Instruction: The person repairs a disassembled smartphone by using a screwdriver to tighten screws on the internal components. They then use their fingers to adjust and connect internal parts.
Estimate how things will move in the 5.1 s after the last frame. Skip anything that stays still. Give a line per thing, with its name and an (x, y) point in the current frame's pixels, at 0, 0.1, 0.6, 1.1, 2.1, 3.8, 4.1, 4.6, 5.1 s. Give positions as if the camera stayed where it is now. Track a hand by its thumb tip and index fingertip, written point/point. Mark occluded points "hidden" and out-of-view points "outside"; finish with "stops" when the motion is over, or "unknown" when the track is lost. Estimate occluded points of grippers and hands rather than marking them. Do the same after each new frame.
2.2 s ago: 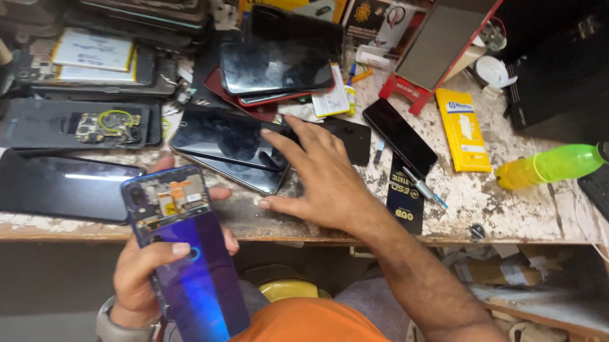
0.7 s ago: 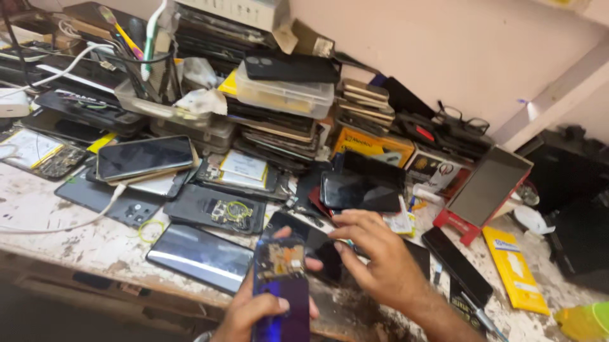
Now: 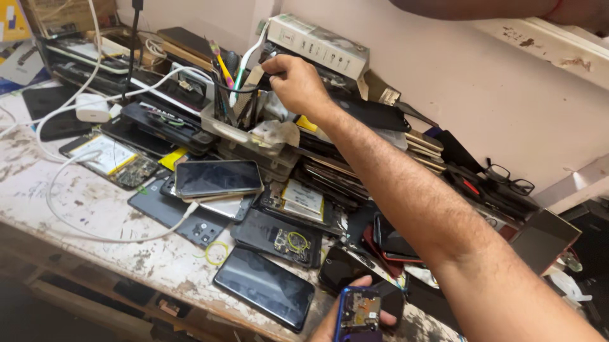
blue opened smartphone with loose back cover: (360, 321) (362, 321) (360, 316) (360, 315) (366, 318) (354, 336) outside outside outside
thin flat metal pry tool: hidden hidden hidden hidden hidden hidden (604, 286) outside outside
white and green toothbrush: (245, 65) (245, 65) (237, 73) (243, 59) hidden (264, 74) hidden hidden hidden
left hand: (366, 332)/(366, 280) (363, 322)/(369, 282) (352, 307)/(366, 283) (362, 318)/(367, 283) (361, 291)/(383, 288) outside/(354, 280) outside/(382, 280) outside outside
right hand: (272, 79)/(262, 64) (271, 78)/(251, 59) (255, 52)/(245, 52) (260, 17)/(253, 19) (220, 81)/(201, 61) unknown

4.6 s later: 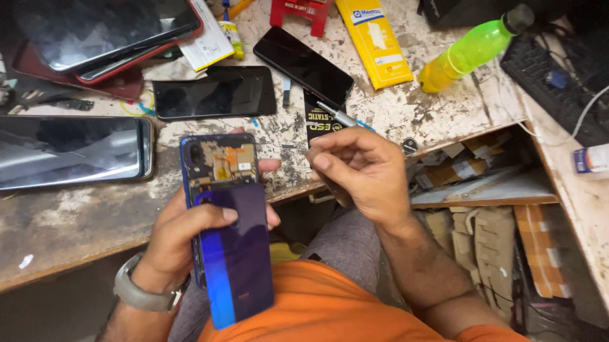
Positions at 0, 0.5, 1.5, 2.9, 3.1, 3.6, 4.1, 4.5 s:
blue opened smartphone with loose back cover: (228, 228) (250, 214) (253, 217) (258, 231) (260, 231) (255, 233) stops
thin flat metal pry tool: (319, 171) (320, 167) (301, 126) (285, 126) (284, 126) (284, 133) stops
left hand: (225, 220)/(249, 145) (248, 207)/(259, 132) (250, 209)/(270, 149) (257, 216)/(285, 178) (260, 217)/(287, 184) (255, 220)/(279, 172) (253, 220)/(280, 173) (252, 212)/(286, 176)
right hand: (319, 157)/(318, 138) (300, 149)/(300, 143) (298, 143)/(297, 137) (293, 152)/(286, 144) (291, 153)/(285, 144) (291, 149)/(285, 145) (289, 150)/(286, 147) (294, 150)/(289, 143)

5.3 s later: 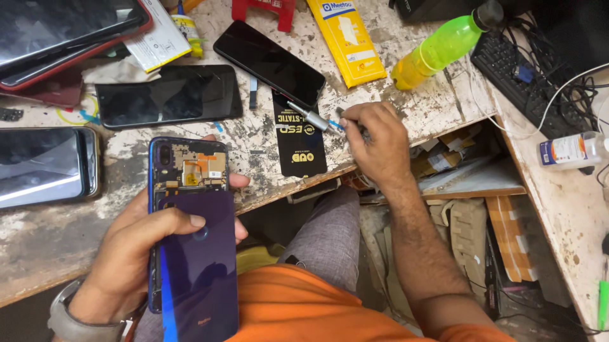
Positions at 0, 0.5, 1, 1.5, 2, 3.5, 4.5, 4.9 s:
blue opened smartphone with loose back cover: (193, 237) (201, 239) (214, 235) (214, 238) (215, 237) (210, 236) (215, 230) (194, 238)
silver precision screwdriver: (315, 119) (304, 132) (226, 174) (183, 195) (146, 219) (185, 202) (274, 165) (322, 149)
left hand: (188, 225)/(218, 163) (198, 218)/(224, 168) (210, 212)/(228, 158) (207, 212)/(229, 167) (209, 214)/(230, 171) (207, 213)/(226, 166) (210, 198)/(239, 152) (189, 219)/(232, 169)
right hand: (347, 120)/(349, 115) (309, 138)/(314, 121) (261, 173)/(284, 150) (233, 175)/(251, 156) (223, 193)/(222, 150) (239, 177)/(233, 160) (283, 163)/(286, 148) (349, 120)/(337, 122)

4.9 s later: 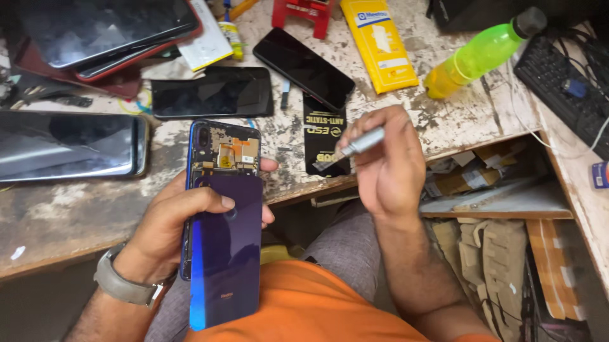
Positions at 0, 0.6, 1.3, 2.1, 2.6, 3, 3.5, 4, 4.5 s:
blue opened smartphone with loose back cover: (225, 223) (226, 227) (228, 234) (231, 232) (225, 237) (225, 243) (225, 244) (231, 224) (240, 213)
silver precision screwdriver: (362, 143) (266, 154) (248, 178) (222, 180) (230, 183) (227, 201) (228, 205) (322, 95) (337, 88)
left hand: (223, 205)/(264, 164) (226, 209)/(260, 176) (230, 209)/(260, 202) (232, 208)/(261, 187) (232, 212)/(260, 195) (232, 210)/(258, 196) (234, 213)/(259, 192) (230, 213)/(265, 173) (238, 219)/(260, 175)
right hand: (381, 126)/(368, 128) (252, 149)/(247, 131) (264, 159)/(246, 128) (227, 169)/(219, 133) (238, 176)/(222, 142) (250, 175)/(212, 154) (247, 179)/(213, 157) (319, 113)/(314, 88) (335, 125)/(340, 117)

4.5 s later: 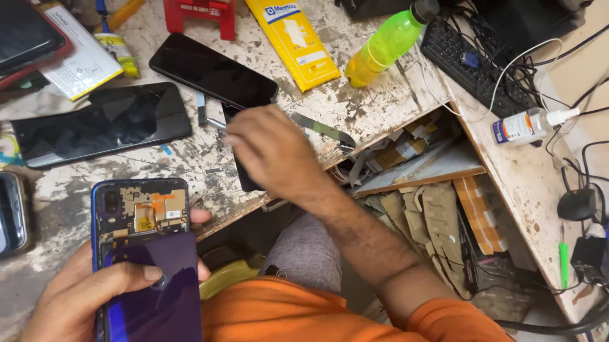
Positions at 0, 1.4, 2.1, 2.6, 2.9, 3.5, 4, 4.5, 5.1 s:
blue opened smartphone with loose back cover: (147, 271) (134, 285) (147, 283) (137, 286) (139, 283) (151, 280) (155, 278) (152, 277) (164, 273)
thin flat metal pry tool: (324, 130) (187, 177) (183, 172) (178, 176) (218, 157) hidden hidden (172, 170) (178, 169)
left hand: (143, 281)/(166, 217) (125, 281)/(171, 202) (140, 272)/(169, 202) (129, 273)/(161, 189) (132, 275)/(167, 197) (142, 262)/(175, 209) (145, 257)/(172, 206) (145, 255)/(172, 195) (160, 252)/(180, 214)
right hand: (241, 140)/(244, 131) (190, 178)/(190, 172) (185, 178)/(186, 173) (179, 174)/(180, 171) (177, 174)/(178, 156) (183, 193)/(164, 171) (174, 187)/(163, 168) (175, 175)/(169, 164) (176, 187)/(174, 172)

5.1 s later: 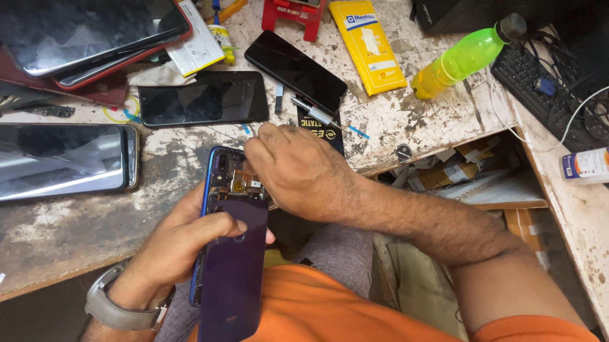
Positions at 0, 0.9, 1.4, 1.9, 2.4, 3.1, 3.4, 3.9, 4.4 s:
blue opened smartphone with loose back cover: (232, 243) (229, 243) (222, 241) (220, 237) (218, 239) (220, 240) (228, 240) stops
thin flat metal pry tool: (257, 154) (263, 155) (268, 153) (274, 152) (279, 151) (272, 140) (261, 157) hidden hidden
left hand: (233, 223)/(251, 195) (230, 222)/(254, 180) (224, 228)/(251, 179) (219, 224)/(252, 170) (219, 226)/(252, 175) (220, 227)/(250, 175) (226, 218)/(250, 177) (235, 224)/(258, 184) (234, 226)/(260, 186)
right hand: (258, 169)/(262, 155) (269, 151)/(267, 149) (368, 92)/(375, 111) (356, 103)/(367, 105) (287, 152)/(282, 142) (276, 148)/(268, 133) (268, 163)/(263, 146) (265, 182)/(261, 154) (273, 157)/(271, 149)

